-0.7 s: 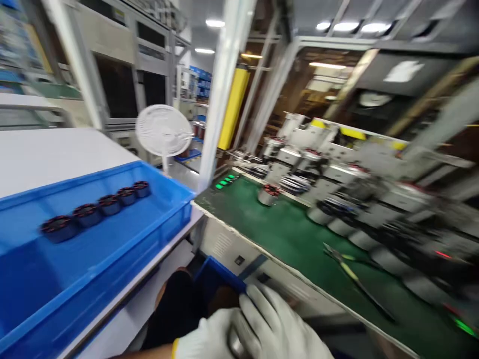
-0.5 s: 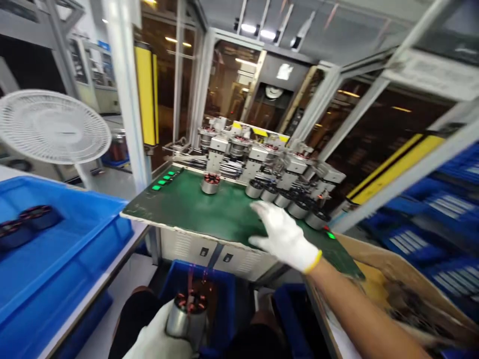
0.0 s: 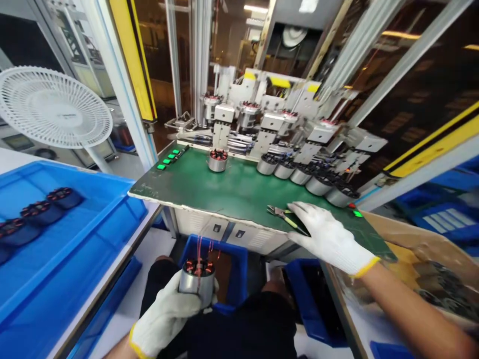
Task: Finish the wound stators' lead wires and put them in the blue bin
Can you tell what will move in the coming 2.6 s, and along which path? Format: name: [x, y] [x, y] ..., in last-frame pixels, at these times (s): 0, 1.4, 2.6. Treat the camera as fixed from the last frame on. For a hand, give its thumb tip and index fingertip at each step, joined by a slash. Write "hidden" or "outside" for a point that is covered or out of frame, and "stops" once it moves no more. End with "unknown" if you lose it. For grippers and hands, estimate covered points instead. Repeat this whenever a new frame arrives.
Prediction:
copper-wound stator: [198, 281] [197, 301] [192, 314]
green and black cutting pliers: [288, 217] [232, 296] [227, 287]
left hand: [195, 304]/[209, 280] [194, 338]/[205, 302] [194, 334]/[193, 282]
right hand: [290, 229]/[291, 205] [259, 315]/[237, 290] [262, 312]/[233, 275]

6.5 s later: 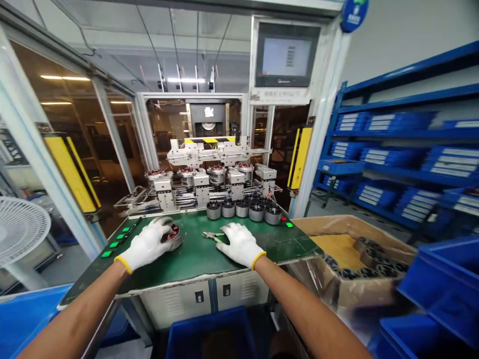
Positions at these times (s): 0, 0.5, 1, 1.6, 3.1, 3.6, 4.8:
copper-wound stator: [172, 237] [180, 253] [175, 255] [181, 244] [184, 248] [182, 251] [180, 251]
left hand: [178, 239]/[174, 236] [186, 264]/[182, 257] [185, 259]/[178, 258] [191, 243]/[190, 239] [189, 246]/[192, 242] [183, 260]/[183, 240] [173, 241]/[165, 244]
right hand: [218, 245]/[223, 232] [191, 249]/[191, 251] [193, 255]/[201, 258] [205, 238]/[207, 239] [209, 225]/[211, 232] [197, 245]/[200, 245] [192, 249]/[190, 239]

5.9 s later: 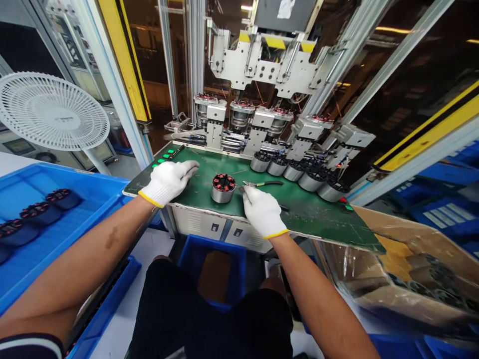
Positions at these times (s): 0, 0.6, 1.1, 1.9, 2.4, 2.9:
left hand: [196, 169]/[195, 164] [214, 172]/[237, 158] [231, 202]/[238, 185] [237, 193]/[236, 183] [233, 193]/[235, 185] [217, 217]/[232, 215]
right hand: [246, 194]/[243, 190] [214, 208]/[206, 198] [253, 174]/[244, 176] [214, 226]/[212, 228] [251, 201]/[246, 198] [253, 198]/[249, 196]

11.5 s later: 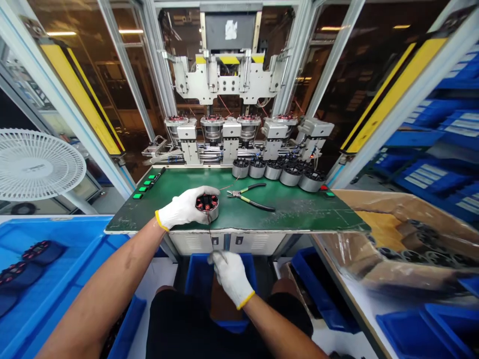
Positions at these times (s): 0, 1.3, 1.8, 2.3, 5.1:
left hand: [208, 220]/[217, 195] [204, 219]/[215, 195] [208, 218]/[213, 200] [220, 218]/[215, 206] [215, 212]/[217, 196]
right hand: [214, 254]/[211, 265] [216, 212]/[217, 212] [232, 196]/[239, 196] [185, 174]/[191, 176] [230, 205]/[223, 200]

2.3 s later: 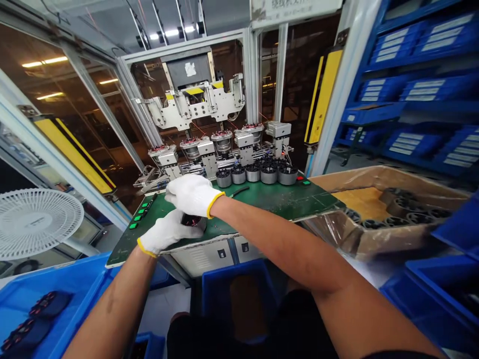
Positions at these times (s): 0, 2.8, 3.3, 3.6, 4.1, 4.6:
left hand: [206, 227]/[203, 218] [200, 223]/[201, 208] [202, 238]/[211, 235] [202, 241]/[207, 242] [187, 237]/[197, 230] [202, 203]/[206, 200]
right hand: [167, 196]/[173, 196] [217, 214]/[212, 211] [214, 217]/[208, 214] [213, 216]/[206, 211] [212, 218]/[212, 219] [210, 238]/[210, 236]

